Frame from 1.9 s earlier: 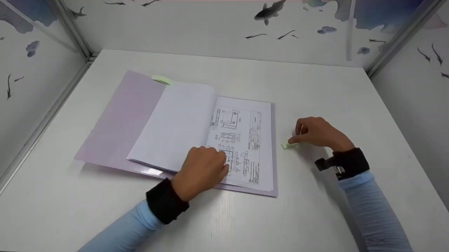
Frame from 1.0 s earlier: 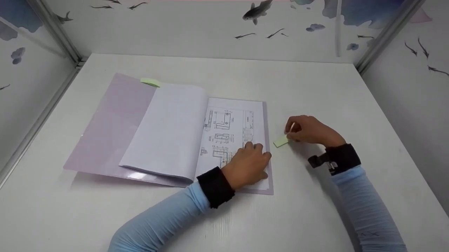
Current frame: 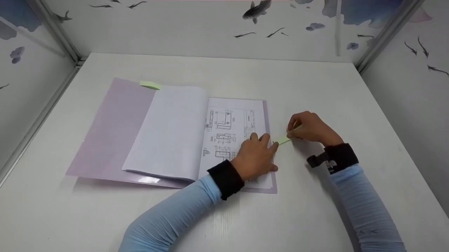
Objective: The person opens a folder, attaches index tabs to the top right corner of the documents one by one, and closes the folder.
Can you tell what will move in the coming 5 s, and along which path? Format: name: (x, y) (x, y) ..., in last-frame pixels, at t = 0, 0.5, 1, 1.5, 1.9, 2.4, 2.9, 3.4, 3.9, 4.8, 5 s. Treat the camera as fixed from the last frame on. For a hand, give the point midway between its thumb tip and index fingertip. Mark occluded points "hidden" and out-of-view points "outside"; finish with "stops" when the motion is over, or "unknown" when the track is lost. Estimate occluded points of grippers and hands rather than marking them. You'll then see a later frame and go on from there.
green index tab: hidden (293, 134) (301, 128) (284, 113) (263, 105) (258, 103) stops
left hand: (279, 156) (279, 156) (279, 155) (265, 168) (263, 171) stops
right hand: (291, 134) (297, 132) (302, 125) (283, 116) (266, 104) (261, 102) (262, 102) (261, 103) (264, 103) stops

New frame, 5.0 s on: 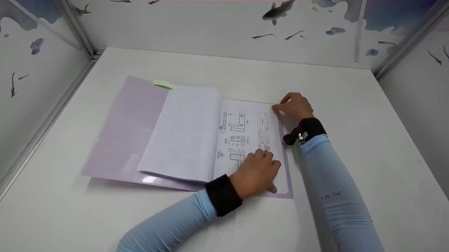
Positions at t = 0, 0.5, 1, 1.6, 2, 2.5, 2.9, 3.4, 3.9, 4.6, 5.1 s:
green index tab: (273, 108) (284, 107) (284, 107) (284, 107) (264, 96) hidden hidden hidden hidden hidden hidden
technical drawing page: (249, 141) (249, 141) (249, 141) (246, 139) (243, 132) (189, 129) (185, 134) stops
left hand: (277, 178) (278, 178) (273, 177) (247, 178) (224, 165) (188, 176) (179, 178) (181, 181) (211, 170) (266, 184) (292, 175)
right hand: (281, 108) (287, 119) (274, 163) (268, 151) (274, 143) (272, 160) (273, 159) (272, 158) (301, 140) (305, 141) (307, 136)

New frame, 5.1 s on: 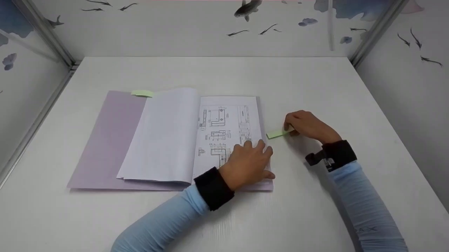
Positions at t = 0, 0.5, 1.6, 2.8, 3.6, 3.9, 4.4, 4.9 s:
green index tab: hidden (288, 127) (295, 120) (252, 101) stops
left hand: (273, 165) (278, 158) (278, 161) (267, 170) stops
right hand: (286, 127) (287, 130) (298, 120) (257, 100) stops

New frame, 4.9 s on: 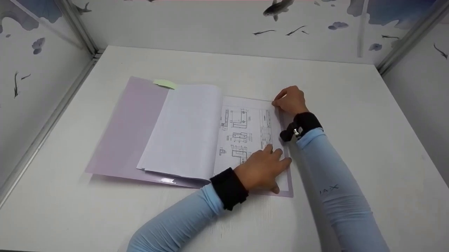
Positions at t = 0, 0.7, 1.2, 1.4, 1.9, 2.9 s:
green index tab: (273, 104) (274, 104) (276, 105) (285, 105) stops
left hand: (286, 176) (284, 177) (283, 178) (283, 178) (280, 179) (128, 131)
right hand: (277, 103) (284, 104) (284, 103) (281, 110) (279, 133) (279, 134)

